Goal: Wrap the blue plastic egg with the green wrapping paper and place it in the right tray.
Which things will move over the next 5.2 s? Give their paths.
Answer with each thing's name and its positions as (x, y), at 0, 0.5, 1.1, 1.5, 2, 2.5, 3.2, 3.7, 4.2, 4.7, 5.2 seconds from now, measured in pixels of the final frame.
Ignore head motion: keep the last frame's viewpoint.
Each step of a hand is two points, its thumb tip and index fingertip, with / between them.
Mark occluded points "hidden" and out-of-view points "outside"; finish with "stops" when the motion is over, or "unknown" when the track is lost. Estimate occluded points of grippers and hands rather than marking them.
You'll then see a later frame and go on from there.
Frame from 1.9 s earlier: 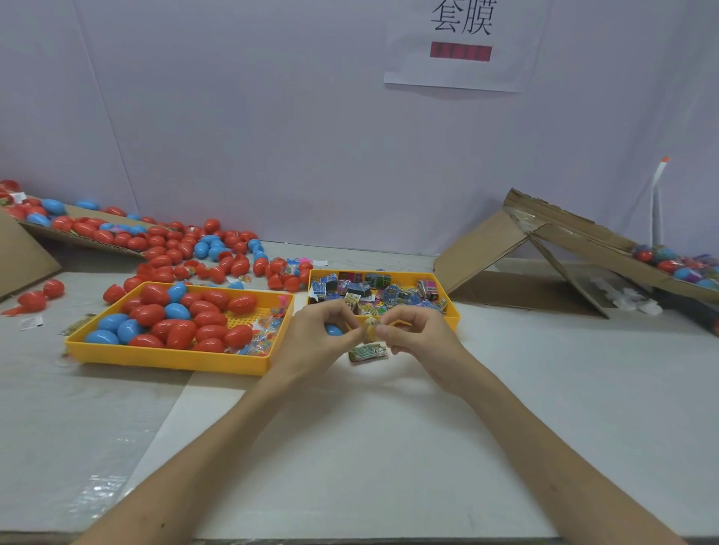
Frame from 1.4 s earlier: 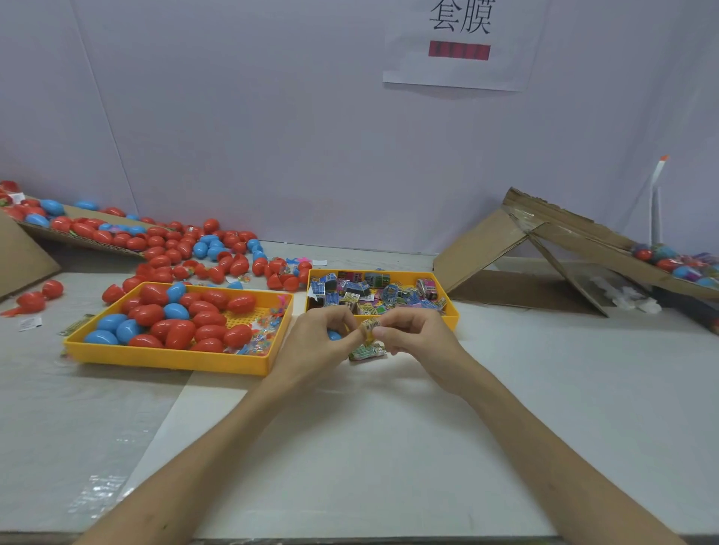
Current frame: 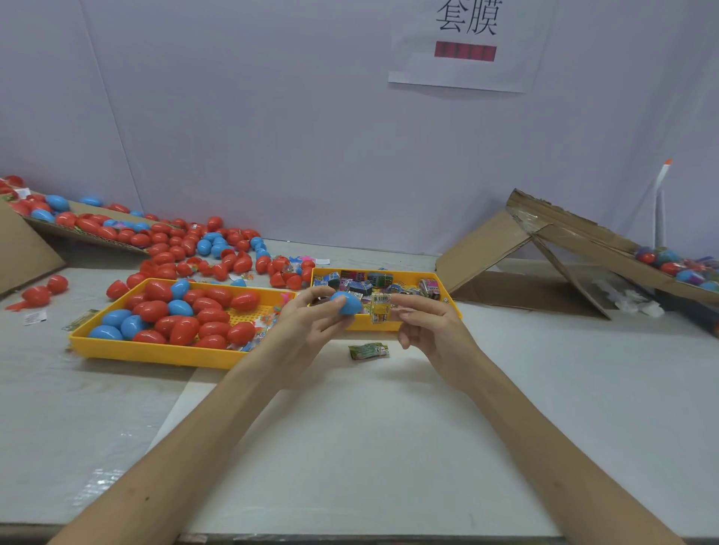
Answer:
blue plastic egg: (349, 305) (357, 306) (366, 319) (366, 319) (363, 316) (365, 320) (364, 321) (364, 322) (364, 325) (360, 314) (360, 313)
left hand: (344, 297)/(338, 291) (355, 307)/(354, 295) (372, 319)/(376, 307) (372, 325)/(378, 305) (371, 317)/(376, 301) (376, 322)/(378, 306) (373, 330)/(376, 311) (372, 328)/(376, 311) (374, 334)/(377, 314) (367, 315)/(365, 304) (374, 323)/(364, 303)
right hand: (397, 316)/(384, 299) (396, 315)/(383, 302) (388, 318)/(388, 310) (385, 322)/(386, 312) (390, 312)/(390, 306) (395, 304)/(391, 295) (380, 317)/(380, 311) (381, 317)/(380, 311) (379, 320)/(377, 312) (374, 320)/(385, 302) (368, 321)/(378, 301)

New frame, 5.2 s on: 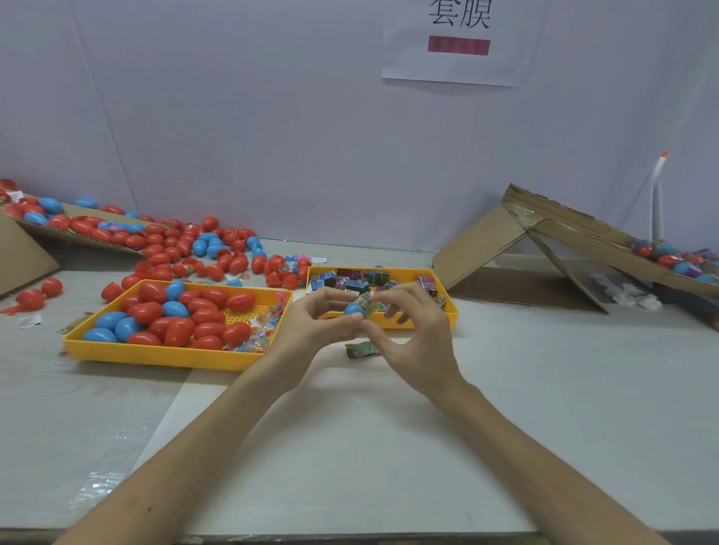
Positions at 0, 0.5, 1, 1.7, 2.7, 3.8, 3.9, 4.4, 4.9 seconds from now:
yellow-green printed wrapper sleeve: (365, 302) (368, 312) (367, 317) (371, 314) (370, 318) (358, 299) (359, 298) (369, 296) (363, 299)
left hand: (369, 321)/(359, 301) (366, 327)/(366, 301) (366, 332)/(364, 308) (364, 322)/(366, 305) (363, 326)/(369, 306) (355, 306)/(352, 298) (355, 306)/(355, 297) (359, 305)/(369, 301) (354, 298)/(367, 298)
right hand: (363, 319)/(373, 299) (377, 310)/(375, 307) (372, 316)/(372, 313) (375, 314)/(378, 314) (372, 315)/(374, 315) (363, 326)/(364, 301) (363, 324)/(365, 298) (372, 316)/(373, 296) (370, 315)/(370, 299)

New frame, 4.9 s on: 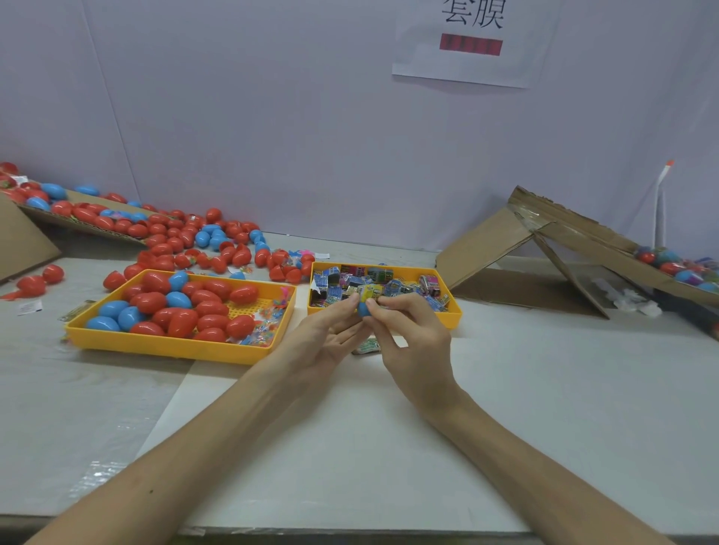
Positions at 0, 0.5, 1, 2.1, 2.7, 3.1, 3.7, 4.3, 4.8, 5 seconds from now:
blue plastic egg: (366, 307) (368, 307) (372, 300) (372, 302) (367, 302) (366, 305) (361, 311) (364, 324) stops
yellow-green printed wrapper sleeve: (370, 296) (370, 295) (371, 291) (370, 295) (368, 302) (369, 305) (365, 309) (370, 321) stops
left hand: (361, 295)/(373, 295) (363, 300)/(375, 298) (364, 296)/(383, 297) (367, 296)/(385, 297) (361, 301)/(370, 281) (360, 310)/(361, 292) (367, 328)/(361, 304) (372, 341)/(360, 317) (376, 328)/(370, 311) (376, 333)/(371, 312)
right hand: (376, 312)/(376, 296) (378, 313)/(376, 292) (382, 309)/(388, 281) (385, 311)/(380, 293) (382, 307)/(382, 296) (382, 309)/(381, 302) (377, 311)/(378, 306) (377, 322)/(379, 322) (382, 326)/(382, 328) (381, 325)/(381, 329)

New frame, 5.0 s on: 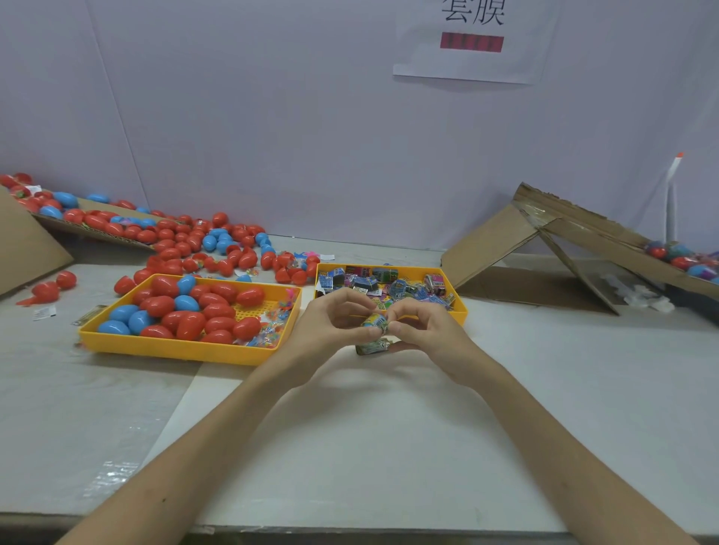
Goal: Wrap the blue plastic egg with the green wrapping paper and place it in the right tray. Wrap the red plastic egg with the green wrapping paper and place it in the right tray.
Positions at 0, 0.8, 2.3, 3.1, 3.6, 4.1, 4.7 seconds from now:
blue plastic egg: (374, 324) (374, 317) (550, 184) hidden hidden hidden hidden
yellow-green printed wrapper sleeve: (377, 323) (376, 316) (548, 182) hidden hidden hidden hidden
red plastic egg: (250, 297) (250, 297) (250, 297) (267, 300) (266, 280) (338, 294) (352, 344)
left hand: (380, 333)/(375, 312) (377, 331)/(379, 299) (313, 288)/(319, 277) (271, 306)/(268, 294) (277, 274)/(261, 267) (345, 304)/(359, 290) (384, 360)/(362, 346)
right hand: (386, 325)/(386, 329) (385, 309)/(383, 303) (524, 203)/(508, 197) (375, 358)/(374, 345) (376, 346)/(374, 349) (380, 354)/(373, 354) (388, 341)/(384, 343)

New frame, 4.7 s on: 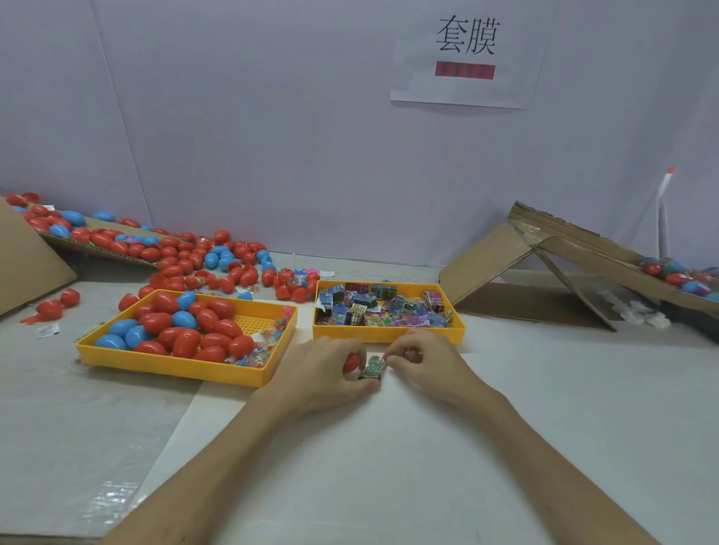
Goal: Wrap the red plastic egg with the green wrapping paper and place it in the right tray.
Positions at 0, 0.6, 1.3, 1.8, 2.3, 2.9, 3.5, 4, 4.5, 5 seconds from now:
green printed wrapper sleeve: (374, 367) (375, 363) (376, 363) (373, 361) (373, 355) (370, 365) (366, 378) (362, 383) (366, 384) (366, 389)
red plastic egg: (352, 362) (350, 350) (351, 355) (350, 348) (345, 345) (347, 346) (348, 346) (345, 341) (343, 347) (347, 351)
left hand: (383, 377)/(361, 363) (389, 355)/(375, 354) (380, 358)/(377, 364) (378, 352)/(375, 359) (376, 344)/(376, 349) (378, 345)/(377, 346) (380, 351)/(378, 356) (378, 347)/(376, 342) (374, 350)/(365, 352) (380, 352)/(374, 363)
right hand: (387, 358)/(383, 359) (386, 355)/(385, 337) (384, 360)/(381, 353) (377, 353)/(379, 353) (386, 344)/(387, 343) (382, 348)/(383, 347) (386, 343)/(388, 341) (378, 348)/(381, 347) (388, 337)/(389, 336) (386, 341)/(386, 339)

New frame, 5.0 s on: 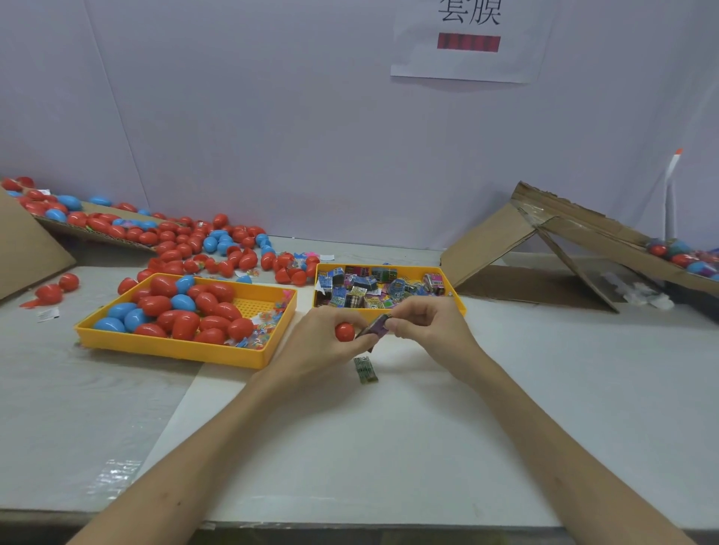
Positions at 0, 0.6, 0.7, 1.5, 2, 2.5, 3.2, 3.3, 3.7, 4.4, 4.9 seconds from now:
green printed wrapper sleeve: (365, 370) (365, 370) (365, 370) (377, 332) (372, 325) (383, 317) (381, 321) (380, 315) (372, 328) (384, 302) (380, 302)
purple printed wrapper sleeve: (374, 330) (370, 329) (367, 330) (355, 340) stops
red plastic egg: (345, 331) (338, 323) (335, 323) (340, 323) (342, 320) (341, 317) (342, 317) (339, 314) (342, 321) (342, 295) (356, 300)
left hand: (379, 333)/(374, 344) (364, 324)/(365, 332) (359, 326)/(362, 335) (376, 321)/(367, 335) (375, 327)/(368, 331) (374, 320)/(368, 319) (373, 320)/(370, 323) (370, 316)/(365, 320) (370, 325)/(358, 329) (347, 286)/(353, 280) (356, 296)/(362, 294)
right hand: (386, 323)/(385, 321) (382, 320)/(380, 308) (384, 320)/(384, 308) (377, 332)/(376, 312) (375, 320)/(382, 321) (385, 314)/(383, 310) (387, 313)/(386, 302) (389, 310)/(390, 299) (382, 323)/(380, 309) (401, 311)/(394, 284) (398, 314)/(389, 288)

